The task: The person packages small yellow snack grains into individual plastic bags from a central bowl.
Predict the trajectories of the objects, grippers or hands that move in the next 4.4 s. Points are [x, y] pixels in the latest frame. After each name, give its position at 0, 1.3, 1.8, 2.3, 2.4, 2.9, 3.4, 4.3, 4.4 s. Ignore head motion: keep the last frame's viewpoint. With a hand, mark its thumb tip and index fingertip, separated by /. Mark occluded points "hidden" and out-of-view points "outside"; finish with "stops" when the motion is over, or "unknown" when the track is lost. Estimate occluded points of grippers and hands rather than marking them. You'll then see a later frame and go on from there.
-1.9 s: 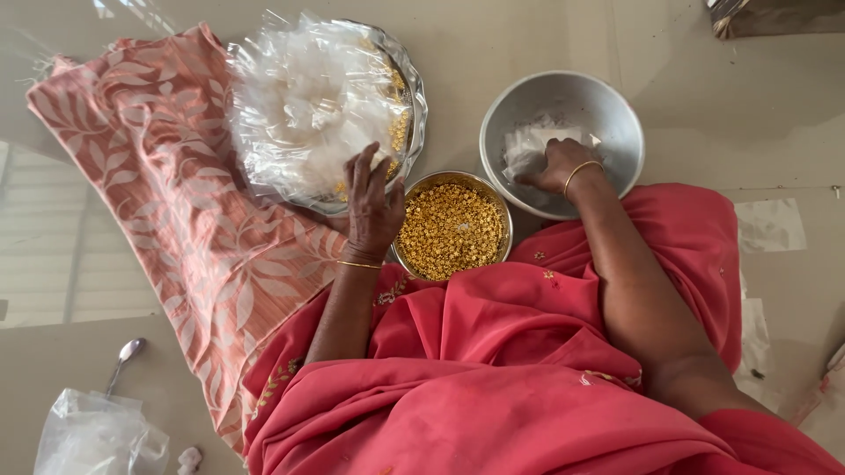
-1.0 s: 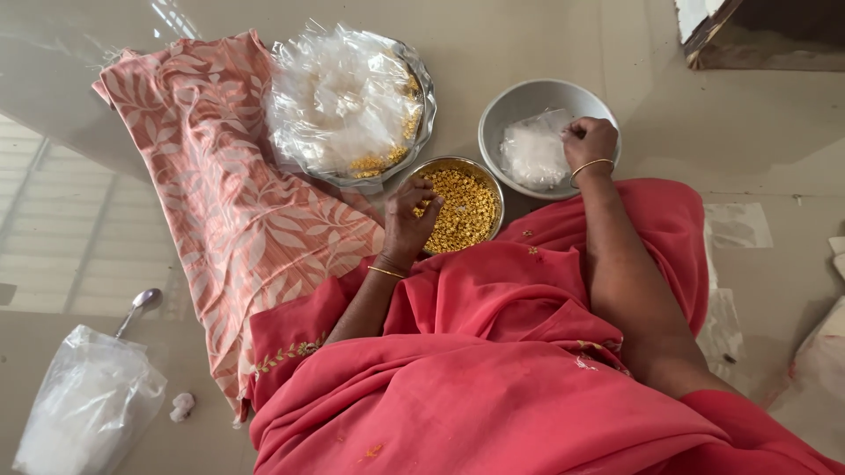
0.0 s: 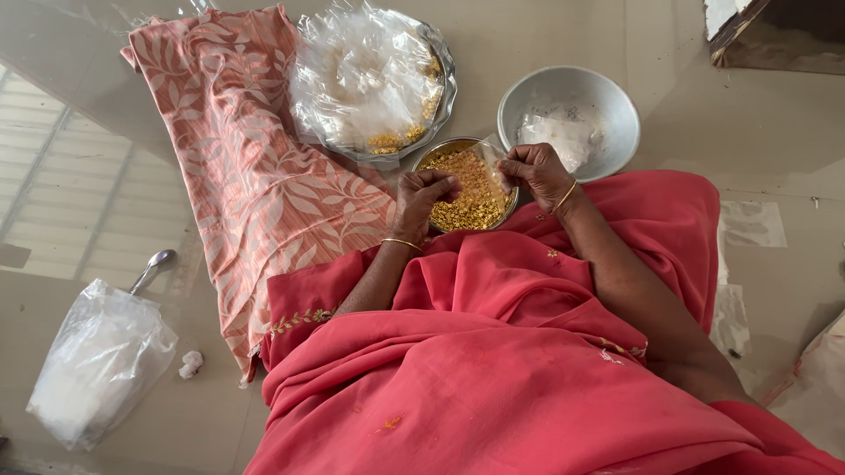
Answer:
small clear plastic bag: [473, 169] [474, 177] [465, 172] [452, 178] [455, 180] [465, 181] [458, 184] [440, 176] [446, 178]
left hand: [452, 178]/[456, 178] [451, 174]/[456, 178] [452, 174]/[447, 181] [440, 167]/[429, 184] [441, 170]/[430, 187] [469, 174]/[431, 160] [436, 175]/[438, 173] [423, 152]/[432, 149] [437, 158]/[434, 157]
right hand: [501, 163]/[501, 169] [498, 166]/[499, 175] [493, 173]/[488, 173] [473, 190]/[480, 147] [468, 200]/[473, 161] [476, 176]/[489, 182] [471, 173]/[482, 184] [449, 189]/[449, 187] [469, 177]/[462, 178]

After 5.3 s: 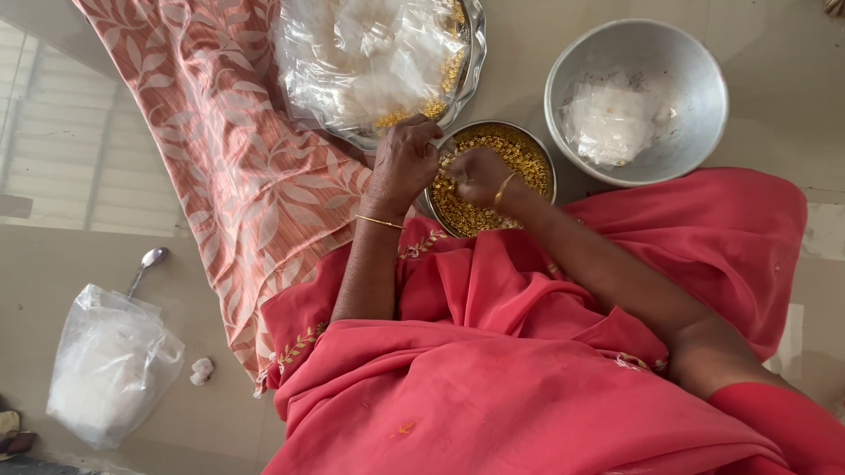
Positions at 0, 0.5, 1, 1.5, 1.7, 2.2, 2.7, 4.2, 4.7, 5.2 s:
small clear plastic bag: [444, 165] [468, 168] [479, 170] [480, 169] [485, 170] [426, 113] [417, 109] hidden hidden hidden
small clear plastic bag: [497, 212] [497, 212] [497, 212] [497, 212] [497, 212] [497, 212] [497, 212] [461, 235] [446, 213] [458, 223]
left hand: [430, 145]/[437, 135] [437, 155]/[458, 149] [458, 166]/[471, 154] [486, 161]/[469, 162] [472, 159]/[468, 159] [406, 115]/[409, 103] [418, 135]/[388, 73] [469, 208]/[462, 210] [461, 196]/[457, 207] [447, 191]/[452, 190]
right hand: [461, 185]/[451, 176] [514, 137]/[495, 138] [509, 151]/[482, 134] [503, 177]/[496, 153] [505, 154]/[498, 137] [520, 131]/[515, 112] [523, 113]/[522, 103] [485, 210]/[477, 192] [488, 213]/[480, 207] [488, 197]/[492, 205]

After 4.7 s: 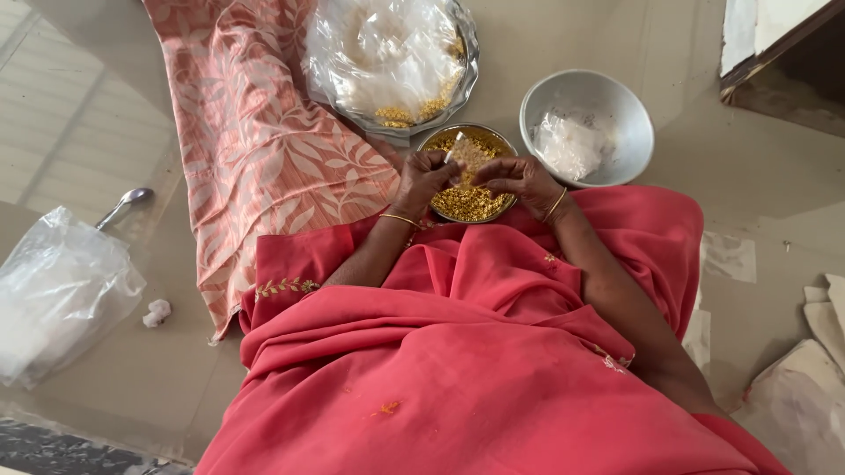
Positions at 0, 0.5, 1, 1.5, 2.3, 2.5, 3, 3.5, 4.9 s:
small clear plastic bag: [466, 158] [474, 171] [465, 170] [476, 174] [472, 171] [476, 158] [470, 173] [458, 172] [487, 178]
left hand: [463, 165]/[457, 175] [450, 158]/[454, 159] [447, 160]/[449, 165] [488, 181]/[458, 179] [463, 168]/[454, 170] [481, 169]/[460, 157] [450, 165]/[451, 161] [440, 166]/[446, 164] [460, 183]/[471, 172]
right hand: [489, 182]/[481, 176] [490, 169]/[491, 178] [490, 165]/[486, 176] [473, 164]/[484, 183] [494, 162]/[499, 174] [481, 159]/[490, 169] [482, 164]/[484, 176] [468, 209]/[466, 175] [528, 162]/[509, 145]

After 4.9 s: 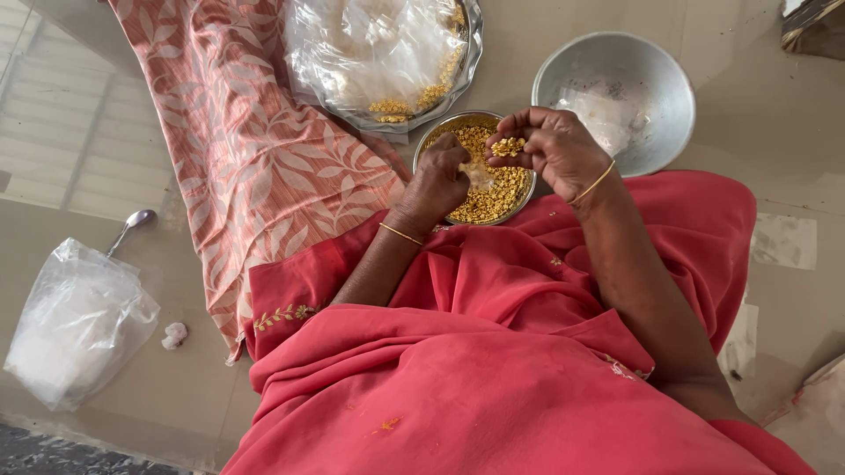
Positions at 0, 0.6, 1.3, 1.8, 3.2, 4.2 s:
small clear plastic bag: [477, 173] [489, 176] [487, 150] [469, 142] [401, 126] [385, 111]
left hand: [456, 174]/[466, 162] [472, 178]/[478, 162] [460, 153]/[468, 147] [460, 137]/[459, 134] [394, 107]/[392, 105] [364, 103]/[354, 72]
right hand: [524, 148]/[501, 132] [509, 153]/[496, 140] [508, 152]/[498, 153] [502, 148]/[498, 147] [486, 182]/[485, 167] [492, 178]/[489, 172]

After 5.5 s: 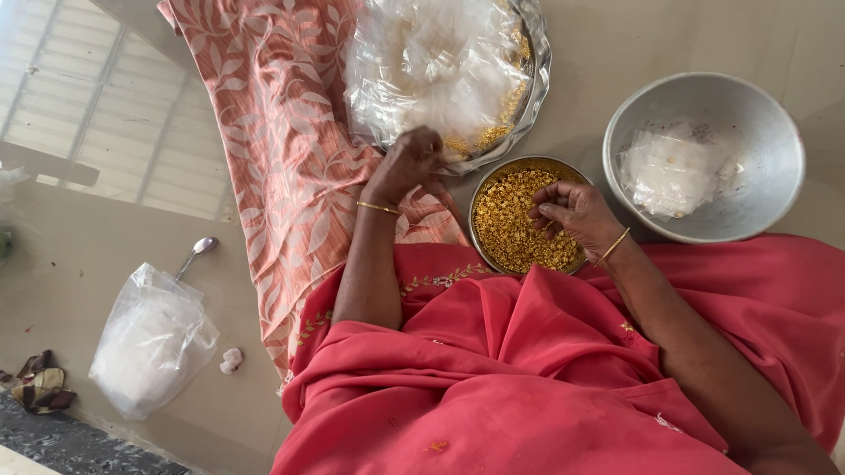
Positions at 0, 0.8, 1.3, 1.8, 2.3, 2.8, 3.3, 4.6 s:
small clear plastic bag: [452, 148] [443, 132] [448, 127] hidden hidden hidden hidden hidden
small clear plastic bag: hidden hidden hidden hidden hidden hidden [660, 103] [508, 171]
left hand: [443, 149]/[439, 156] [433, 123]/[409, 65] [427, 109]/[420, 98] [436, 144]/[442, 125] [451, 139]/[443, 115] [499, 166]/[496, 153] [519, 174]/[515, 170] [492, 159]/[491, 170]
right hand: [540, 208]/[535, 203] [486, 150]/[454, 124] [459, 106]/[462, 110] [699, 67]/[697, 62] [680, 154]/[706, 108] [635, 124]/[684, 85] [675, 96]/[674, 96] [511, 191]/[522, 138]

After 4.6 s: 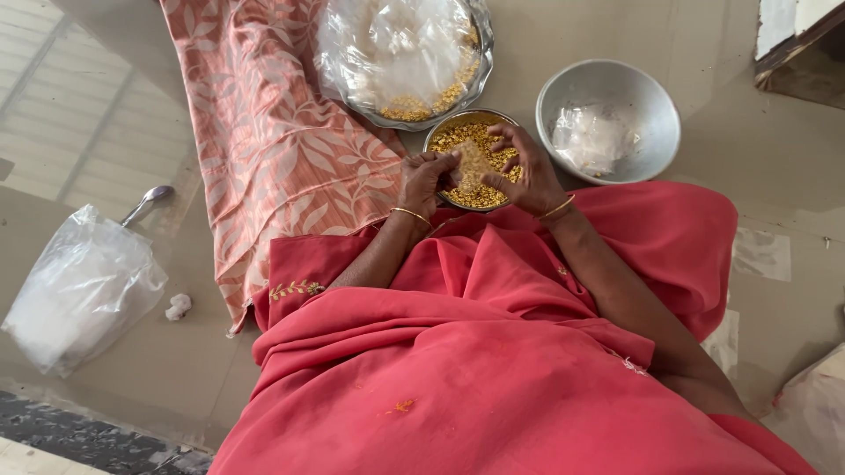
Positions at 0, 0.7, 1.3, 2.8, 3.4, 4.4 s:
small clear plastic bag: [471, 165] [467, 176] [478, 168] [449, 169] [463, 178] [482, 175]
left hand: [458, 152]/[456, 162] [454, 154]/[442, 173] [500, 189]/[484, 125] [434, 161]/[444, 152] [451, 172]/[464, 165] [471, 186]/[472, 179]
right hand: [480, 176]/[491, 131] [480, 179]/[477, 158] [489, 162]/[495, 182] [473, 182]/[477, 153] [495, 164]/[484, 164] [506, 162]/[492, 143]

